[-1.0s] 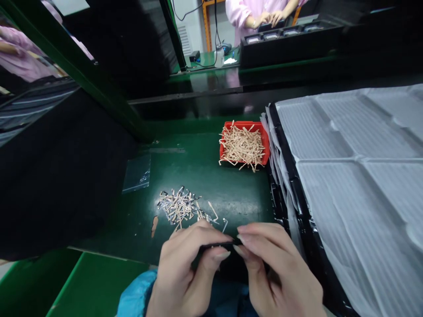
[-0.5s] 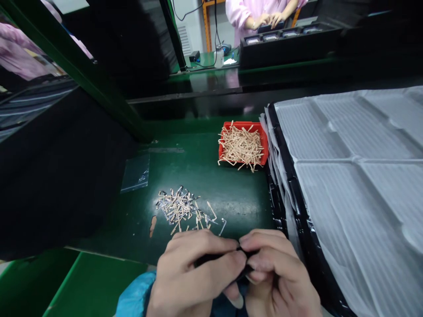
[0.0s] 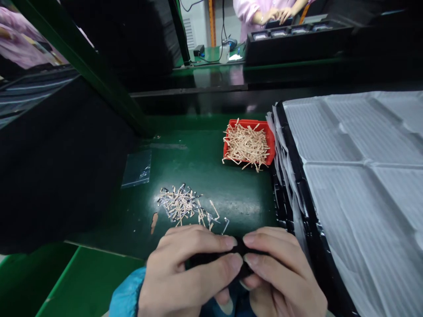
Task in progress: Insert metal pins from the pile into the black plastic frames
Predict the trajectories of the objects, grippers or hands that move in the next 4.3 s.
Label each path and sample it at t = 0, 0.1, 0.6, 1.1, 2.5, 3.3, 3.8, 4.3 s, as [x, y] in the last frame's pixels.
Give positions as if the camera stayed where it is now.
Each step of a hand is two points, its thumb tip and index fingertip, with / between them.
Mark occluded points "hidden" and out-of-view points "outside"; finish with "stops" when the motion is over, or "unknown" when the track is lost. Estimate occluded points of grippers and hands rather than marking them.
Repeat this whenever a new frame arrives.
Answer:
black plastic frame: [223, 258] [223, 257] [233, 251] [230, 249] [232, 277] [223, 265] [233, 279] [232, 260]
left hand: [300, 269]/[299, 260] [297, 274]/[296, 264] [279, 237]/[300, 247] [288, 259]/[293, 254] [300, 285]/[301, 267] [282, 284]/[285, 268] [296, 272]/[304, 269] [273, 253]/[290, 255]
right hand: [310, 258]/[306, 266] [307, 249]/[302, 264] [312, 238]/[295, 254] [301, 246]/[304, 243] unknown

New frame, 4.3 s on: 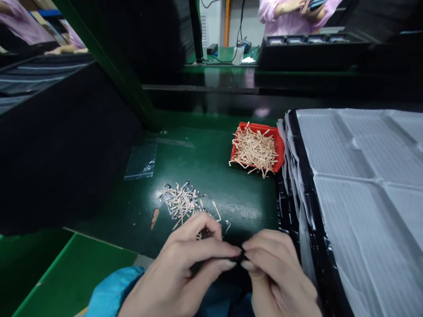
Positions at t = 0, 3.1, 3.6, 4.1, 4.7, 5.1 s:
black plastic frame: hidden hidden outside outside [201, 222] [228, 236]
left hand: [275, 257]/[293, 260] [266, 202]/[272, 204] outside outside [262, 207]/[259, 215] [285, 226]/[290, 230]
right hand: [310, 249]/[300, 261] [282, 215]/[276, 223] [279, 243]/[291, 223] [294, 227]/[287, 223] [298, 231]/[299, 241] [291, 225]/[290, 235]

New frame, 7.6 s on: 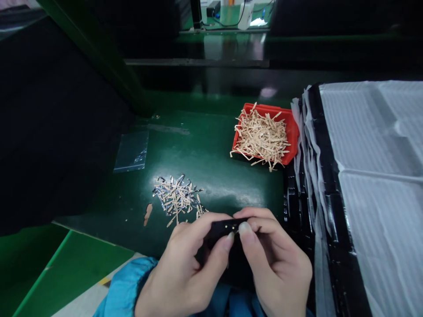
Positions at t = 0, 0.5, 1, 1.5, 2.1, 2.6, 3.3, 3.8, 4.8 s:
black plastic frame: [225, 228] [229, 231] [228, 228] [228, 222] [218, 220] [213, 222] [217, 233] [235, 239] hidden
left hand: [285, 237]/[301, 226] [274, 210]/[293, 223] [276, 220]/[297, 222] [279, 219]/[290, 235] [262, 205]/[275, 220] [283, 210]/[269, 227] [273, 223]/[276, 235] [284, 229]/[299, 236] unknown
right hand: [302, 225]/[299, 236] [315, 217]/[308, 229] [298, 220]/[295, 231] [296, 222]/[293, 227] [294, 224]/[303, 206] [290, 236]/[301, 220] [292, 230]/[287, 225] [309, 231]/[309, 234] [316, 294]/[314, 277]

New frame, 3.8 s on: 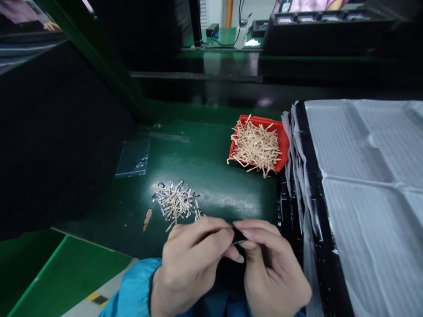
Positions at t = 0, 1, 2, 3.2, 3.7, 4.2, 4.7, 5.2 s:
black plastic frame: [237, 237] hidden [182, 270] [217, 116] [217, 116] [217, 116] [217, 116] hidden
right hand: [304, 234]/[303, 236] [308, 287]/[307, 274] [294, 227]/[288, 235] unknown

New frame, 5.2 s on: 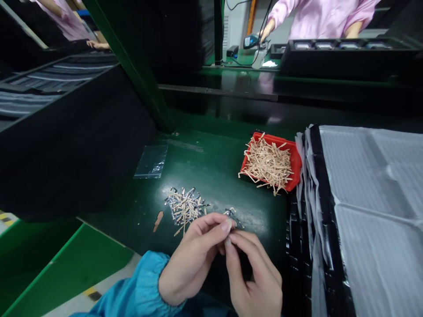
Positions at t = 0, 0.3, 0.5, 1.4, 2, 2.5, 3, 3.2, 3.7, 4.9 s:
black plastic frame: hidden hidden hidden hidden outside outside outside [313, 132] [234, 213] [237, 219]
small metal pin strip: [229, 232] [229, 230] [230, 232] [194, 196] hidden hidden hidden hidden hidden hidden
left hand: [290, 222]/[288, 225] [289, 221]/[285, 227] [290, 223]/[282, 215] [246, 197]/[249, 191] [266, 197]/[269, 193] unknown
right hand: [289, 245]/[281, 237] [287, 244]/[280, 238] [290, 246]/[282, 241] [317, 229]/[327, 211] [293, 226]/[288, 222] unknown

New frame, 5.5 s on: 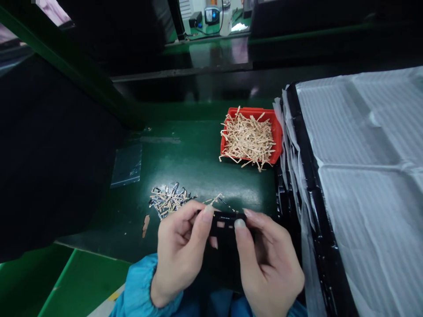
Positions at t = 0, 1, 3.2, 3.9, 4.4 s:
black plastic frame: [225, 224] [222, 224] [237, 253] [223, 284] [228, 259]
left hand: [265, 203]/[274, 223] [270, 210]/[282, 217] [302, 255]/[300, 262] outside/[305, 294] [308, 271]/[311, 266]
right hand: [294, 226]/[301, 212] [298, 227]/[302, 216] [321, 248]/[305, 264] [303, 280]/[307, 280] [316, 248]/[306, 261]

